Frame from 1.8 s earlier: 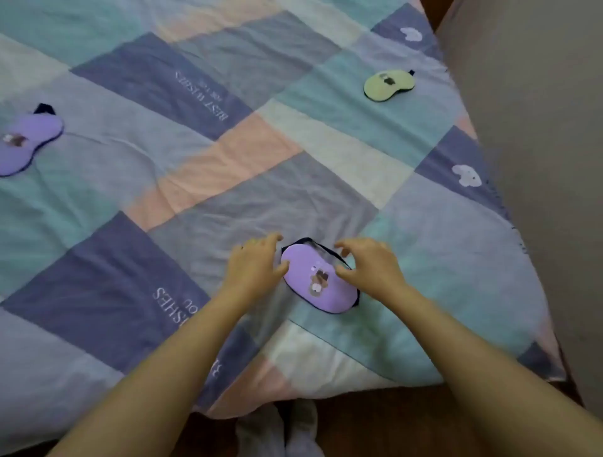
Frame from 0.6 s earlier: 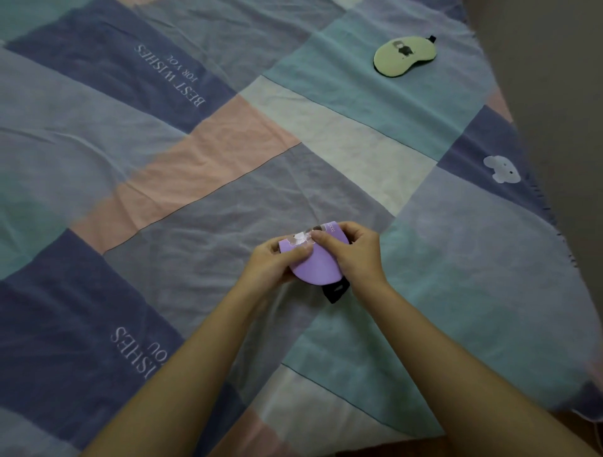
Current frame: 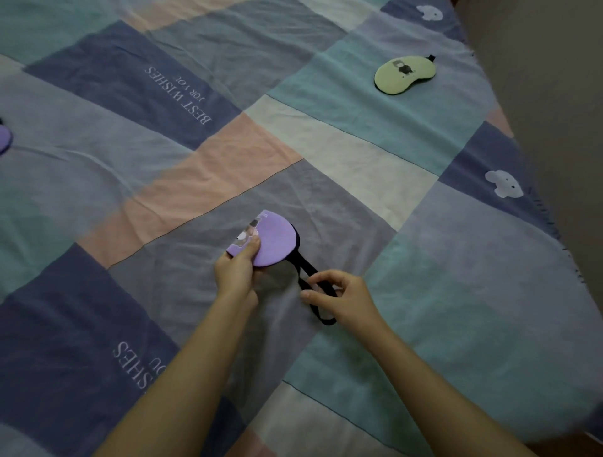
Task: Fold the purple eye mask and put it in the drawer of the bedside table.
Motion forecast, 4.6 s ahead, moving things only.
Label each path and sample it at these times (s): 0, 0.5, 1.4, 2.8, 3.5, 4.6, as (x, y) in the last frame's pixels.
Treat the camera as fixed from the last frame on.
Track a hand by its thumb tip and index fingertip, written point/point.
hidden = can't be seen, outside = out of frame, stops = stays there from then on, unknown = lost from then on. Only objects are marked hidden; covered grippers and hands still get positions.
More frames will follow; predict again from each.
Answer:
purple eye mask: (267, 239) (269, 261) (280, 259) (317, 275) (323, 263) outside
left hand: (259, 238)/(254, 237) (266, 258)/(261, 266) (271, 262)/(264, 268) (326, 298)/(329, 281) (332, 281)/(326, 269) outside
right hand: (301, 293)/(307, 285) (343, 247)/(348, 206) (345, 239)/(364, 210) (313, 270)/(347, 205) (336, 253)/(341, 242) outside

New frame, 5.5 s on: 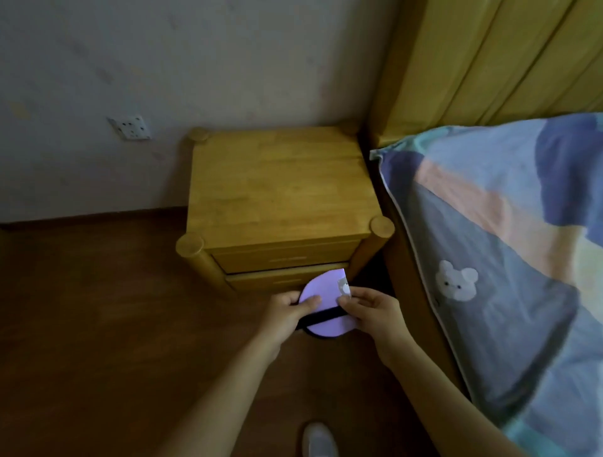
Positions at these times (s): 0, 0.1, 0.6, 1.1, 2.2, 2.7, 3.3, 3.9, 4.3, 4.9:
purple eye mask: (327, 303) (321, 287) (321, 241) (334, 249) (326, 298) (330, 298) (331, 298) (331, 298) hidden hidden
wooden drawer: (285, 255) (285, 255) (279, 266) (292, 288) (289, 294) (288, 292) (288, 292) (288, 292) (288, 292) hidden
left hand: (320, 297)/(322, 302) (312, 277)/(316, 281) (291, 262)/(294, 257) (300, 314)/(300, 303) (296, 354)/(305, 342) (294, 336)/(292, 334) (297, 332)/(288, 318) (368, 285)/(365, 275) outside outside
right hand: (339, 300)/(339, 292) (332, 282)/(334, 276) (328, 236)/(332, 233) (343, 243)/(345, 241) (330, 294)/(337, 291) (336, 293)/(339, 285) (310, 328)/(303, 296) (418, 302)/(406, 280) outside outside

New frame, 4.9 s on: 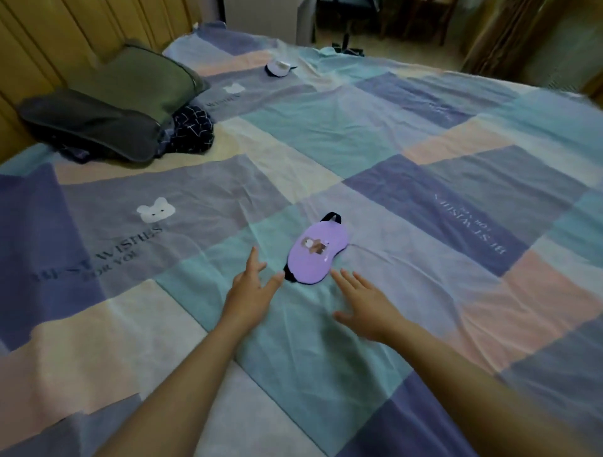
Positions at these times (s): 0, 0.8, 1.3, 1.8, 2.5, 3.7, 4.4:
purple eye mask: (317, 251) (313, 240) (328, 253) (327, 240) (295, 220) (345, 235) (360, 244)
left hand: (283, 271)/(253, 244) (307, 232)/(313, 220) (317, 232)/(318, 231) (325, 233)/(322, 227) (286, 222)/(278, 226) (344, 229)/(333, 227) (358, 232)/(360, 230)
right hand: (333, 312)/(333, 263) (315, 241)/(322, 233) (323, 232)/(341, 246) (337, 231)/(332, 236) (390, 206)/(369, 200) (360, 250)/(373, 218) (368, 251)/(362, 239)

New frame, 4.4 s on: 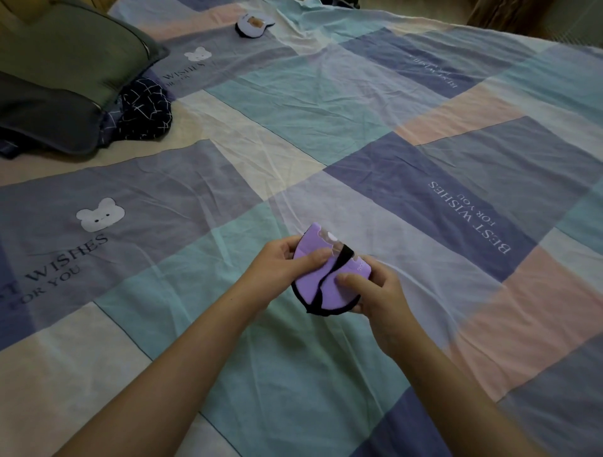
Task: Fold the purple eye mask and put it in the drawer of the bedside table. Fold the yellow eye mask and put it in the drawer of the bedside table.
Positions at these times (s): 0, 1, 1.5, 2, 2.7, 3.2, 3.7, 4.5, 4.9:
purple eye mask: (329, 271) (254, 266) outside hidden outside outside outside hidden hidden
left hand: (327, 254)/(331, 249) (202, 276)/(214, 277) outside unknown
right hand: (339, 279)/(332, 263) (281, 262)/(279, 267) outside unknown

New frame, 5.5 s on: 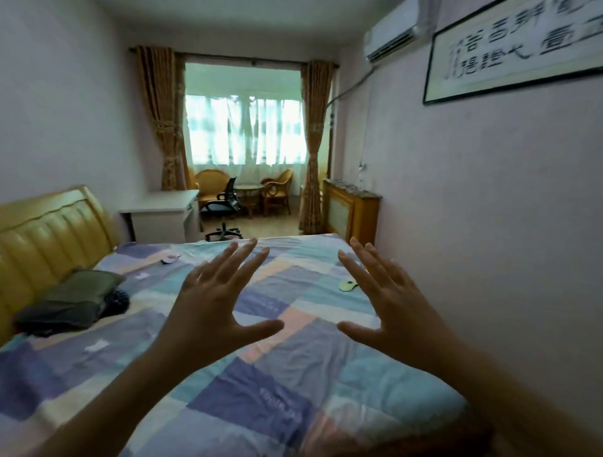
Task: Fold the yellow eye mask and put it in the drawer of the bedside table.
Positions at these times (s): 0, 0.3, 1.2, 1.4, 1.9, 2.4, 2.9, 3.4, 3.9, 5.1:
left hand: (284, 325)/(267, 246) (464, 324)/(439, 254) (551, 238)/(538, 208) (545, 228)/(527, 205) (495, 213)/(474, 199) (436, 215)/(417, 207) (387, 236)/(371, 233) (356, 272)/(345, 270) (356, 286)/(341, 286) (342, 274)/(343, 277)
right hand: (335, 322)/(341, 246) (522, 327)/(525, 257) (583, 235)/(579, 206) (575, 226)/(562, 204) (508, 208)/(493, 196) (440, 208)/(429, 198) (388, 230)/(376, 227) (358, 270)/(347, 268) (356, 283)/(345, 287) (340, 274)/(335, 275)

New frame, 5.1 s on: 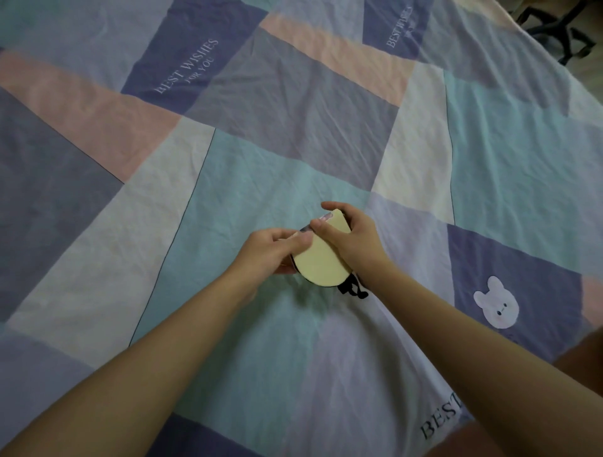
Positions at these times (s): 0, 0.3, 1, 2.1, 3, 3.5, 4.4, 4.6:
yellow eye mask: (322, 251) (285, 216) (232, 211) (247, 226) (273, 239) (272, 230) hidden hidden
left hand: (306, 229)/(308, 238) (267, 214)/(270, 217) (227, 214)/(221, 212) (236, 228)/(224, 223) (278, 249)/(273, 225) (265, 233)/(259, 214) unknown
right hand: (312, 221)/(321, 206) (305, 248)/(316, 222) (346, 190)/(328, 209) (314, 208)/(309, 182) (271, 253)/(279, 212) (264, 223)/(277, 208) unknown

